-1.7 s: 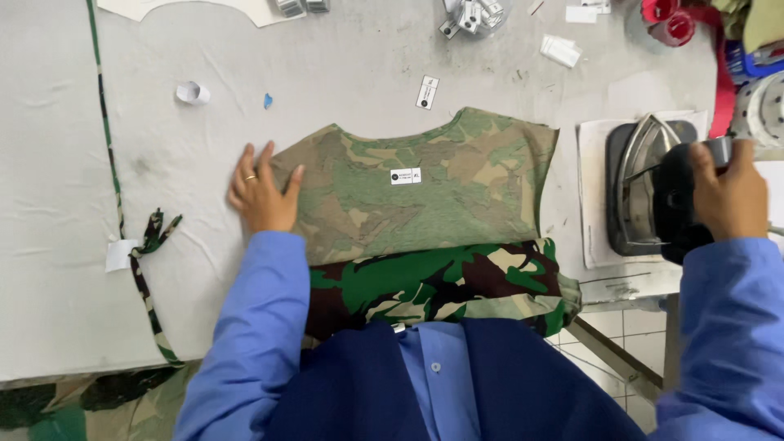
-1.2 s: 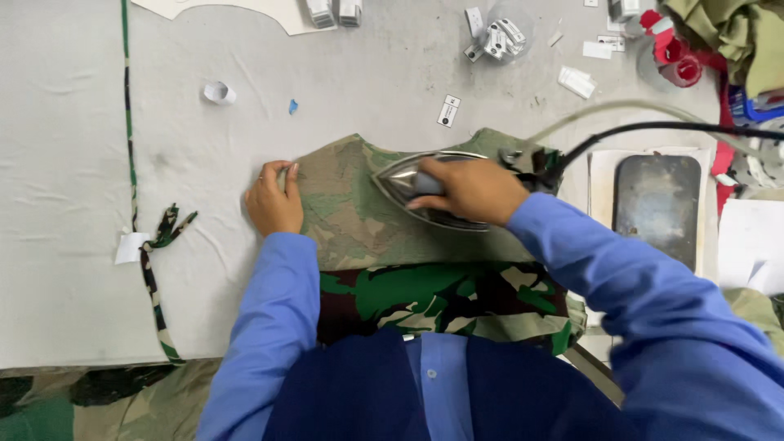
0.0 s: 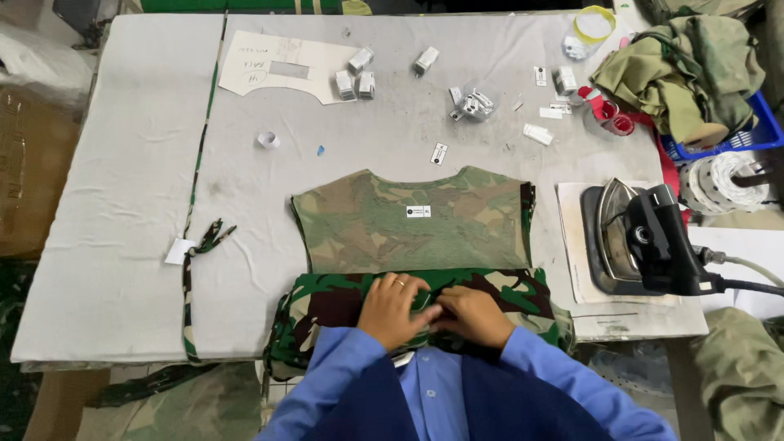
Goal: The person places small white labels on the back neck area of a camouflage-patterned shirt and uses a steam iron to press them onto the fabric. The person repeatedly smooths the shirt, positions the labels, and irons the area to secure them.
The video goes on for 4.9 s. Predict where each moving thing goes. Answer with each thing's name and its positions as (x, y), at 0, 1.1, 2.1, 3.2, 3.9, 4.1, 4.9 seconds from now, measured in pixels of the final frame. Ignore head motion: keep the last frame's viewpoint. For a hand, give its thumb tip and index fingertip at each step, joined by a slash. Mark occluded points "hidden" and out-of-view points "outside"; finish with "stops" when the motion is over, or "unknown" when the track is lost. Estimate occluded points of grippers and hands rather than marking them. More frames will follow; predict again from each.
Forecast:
camouflage shirt panel: (416, 306) (425, 317) (432, 300) (420, 223) (414, 221) (414, 222) (414, 228)
small white label: (439, 154) (439, 154) (439, 154) (439, 154) (457, 199) (525, 177) (420, 212)
left hand: (438, 310)/(425, 288) (434, 331)/(423, 319) (350, 333)/(353, 317) (357, 177)/(346, 172) (397, 233)/(395, 197) (340, 192)/(317, 166) (408, 211)/(369, 180)
right hand: (434, 328)/(445, 314) (452, 329)/(461, 325) (529, 292)/(536, 284) (498, 167)/(506, 156) (457, 197)/(460, 189) (528, 175)/(534, 168) (431, 214)/(456, 198)

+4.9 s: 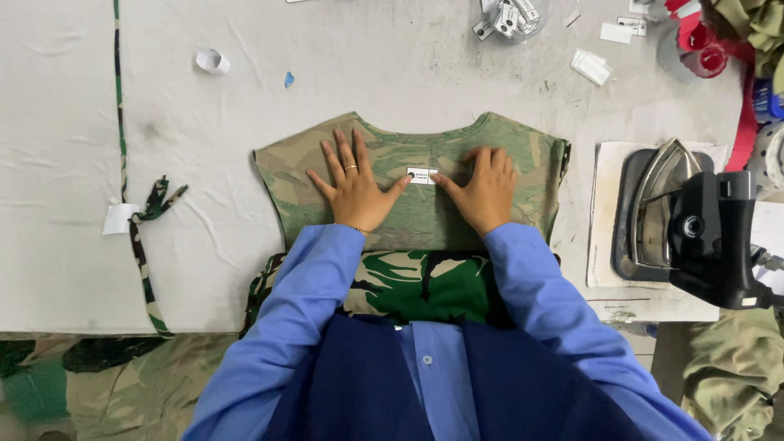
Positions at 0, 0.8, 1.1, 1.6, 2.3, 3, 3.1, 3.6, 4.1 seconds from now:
black steam iron: (692, 227) (692, 227) (694, 221) (431, 183) (675, 221) (681, 231) stops
camouflage shirt panel: hidden hidden hidden hidden hidden (418, 310) (412, 310) (437, 308) (441, 330)
left hand: (407, 180)/(356, 133) (401, 173)/(360, 135) (291, 162)/(271, 140) (276, 156)/(263, 157) (272, 158)/(259, 158) (407, 319)/(412, 304) (395, 306)/(399, 302) (420, 302)/(427, 287) (428, 359)/(425, 306)
right hand: (435, 182)/(470, 163) (477, 175)/(505, 152) (717, 180)/(758, 164) (379, 204)/(384, 163) (684, 180)/(718, 176) (438, 296)/(446, 298) (415, 328)/(434, 313) (460, 325)/(474, 307) (484, 324)/(476, 314)

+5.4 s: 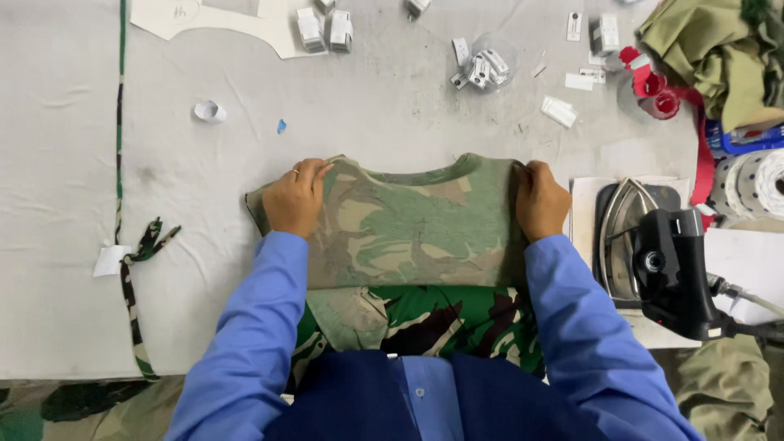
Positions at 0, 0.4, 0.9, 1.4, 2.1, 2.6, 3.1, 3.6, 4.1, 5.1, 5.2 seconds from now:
black steam iron: (655, 261) (655, 261) (655, 261) (655, 261) (655, 261) (655, 261) (655, 261) (655, 261) (655, 261) (383, 209) (426, 209)
small white label: hidden hidden (497, 46) (485, 80) (397, 230) (399, 215) (409, 210) (409, 211) (409, 210) hidden hidden
left hand: (326, 171)/(317, 167) (398, 221)/(404, 184) (338, 185)/(301, 152) (409, 198)/(413, 176) (347, 180)/(358, 175) (377, 207)/(362, 187) (392, 216)/(337, 174) (396, 218)/(340, 170) (397, 217)/(344, 171) (263, 190)/(247, 182) (264, 191)/(248, 182)
right hand: (521, 169)/(531, 171) (496, 132)/(504, 126) (496, 58)/(507, 36) (491, 101)/(495, 77) (503, 177)/(534, 151) (418, 220)/(424, 210) (418, 220)/(450, 202) (420, 216)/(453, 198) (424, 212)/(455, 199) (334, 235)/(337, 190) (377, 224)/(387, 183)

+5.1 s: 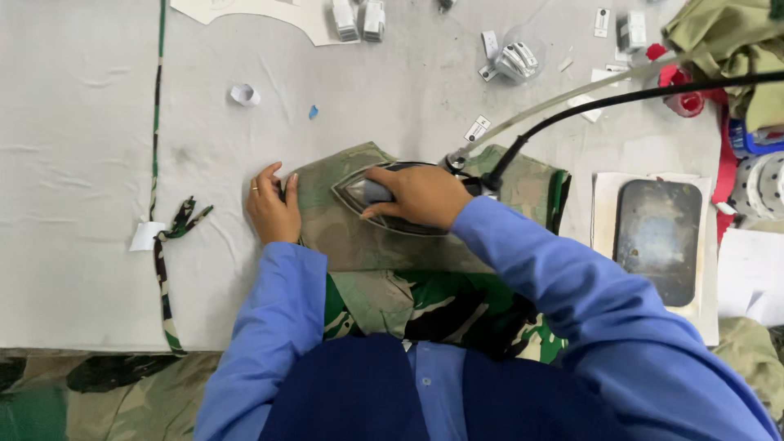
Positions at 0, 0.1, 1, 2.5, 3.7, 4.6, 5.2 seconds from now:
black steam iron: (410, 196) (452, 197) (681, 258) stops
camouflage shirt panel: (416, 304) (416, 304) (391, 273) (429, 216) stops
small white label: (478, 129) (478, 129) (478, 129) (478, 129) (483, 134) (436, 199) (433, 201)
left hand: (293, 175)/(279, 166) (293, 176)/(279, 166) (341, 219)/(343, 222) (408, 237)/(409, 191) (390, 196)/(380, 176) (424, 204)/(374, 157) (419, 201)/(375, 156)
right hand: (365, 217)/(368, 176) (407, 208)/(415, 170) (403, 336)/(410, 279) (482, 205)/(497, 166) (469, 132)/(482, 129) (442, 207)/(478, 194) (455, 207)/(485, 190)

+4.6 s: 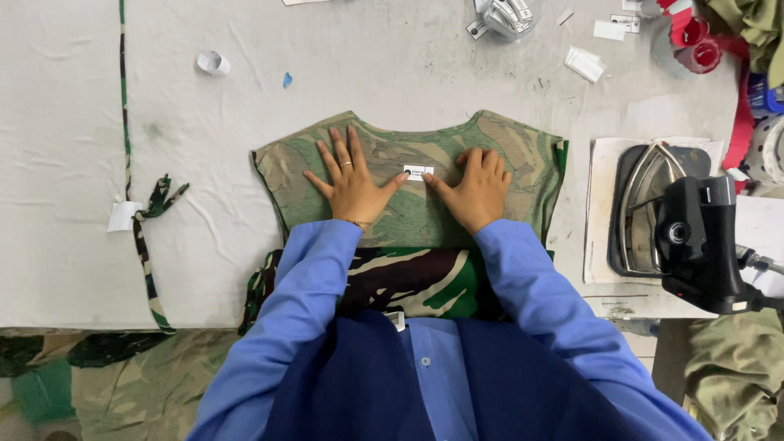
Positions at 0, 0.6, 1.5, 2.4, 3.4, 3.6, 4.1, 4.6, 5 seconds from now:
black steam iron: (680, 230) (680, 230) (388, 170) (687, 227) stops
camouflage shirt panel: hidden hidden hidden hidden (420, 302) (427, 288) (417, 268) (415, 195) (415, 194)
left hand: (406, 179)/(351, 129) (401, 175)/(351, 129) (282, 150)/(275, 149) (381, 239)/(374, 219) (400, 314)/(410, 299) (351, 307)/(360, 297) (323, 272)/(314, 254) (331, 140)/(326, 133) (333, 110)/(310, 101)
right hand: (425, 181)/(463, 167) (438, 181)/(470, 162) (329, 193)/(337, 147) (508, 250)/(525, 216) (451, 329)/(446, 319) (516, 304)/(513, 288) (533, 277)/(534, 270) (516, 139)/(519, 135) (496, 144)/(511, 126)

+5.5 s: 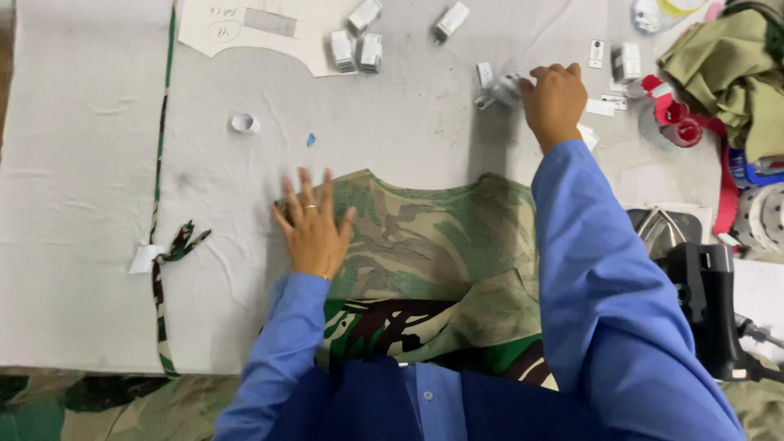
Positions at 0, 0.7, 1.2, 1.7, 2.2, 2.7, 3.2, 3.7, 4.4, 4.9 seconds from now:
small white label: hidden hidden (531, 79) (546, 83) (524, 92) (416, 218) (415, 211) (423, 227) (432, 232) (432, 226)
small white label: hidden hidden hidden hidden hidden (426, 227) (492, 130) hidden hidden hidden
left hand: (355, 208)/(327, 169) (297, 216)/(293, 208) (290, 209)/(287, 212) (398, 240)/(388, 202) (395, 218)/(377, 179) (433, 222)/(419, 209) (417, 208)/(414, 198) (423, 229)/(416, 209) (419, 236)/(407, 202) (419, 232)/(376, 182)
right hand: (522, 79)/(534, 76) (522, 94)/(532, 81) (536, 87)/(540, 77) (545, 95)/(555, 78) (529, 106)/(542, 90) (427, 231)/(426, 215) (491, 140)/(500, 128) (425, 237)/(426, 225) (439, 233)/(440, 223) (444, 232)/(471, 221)

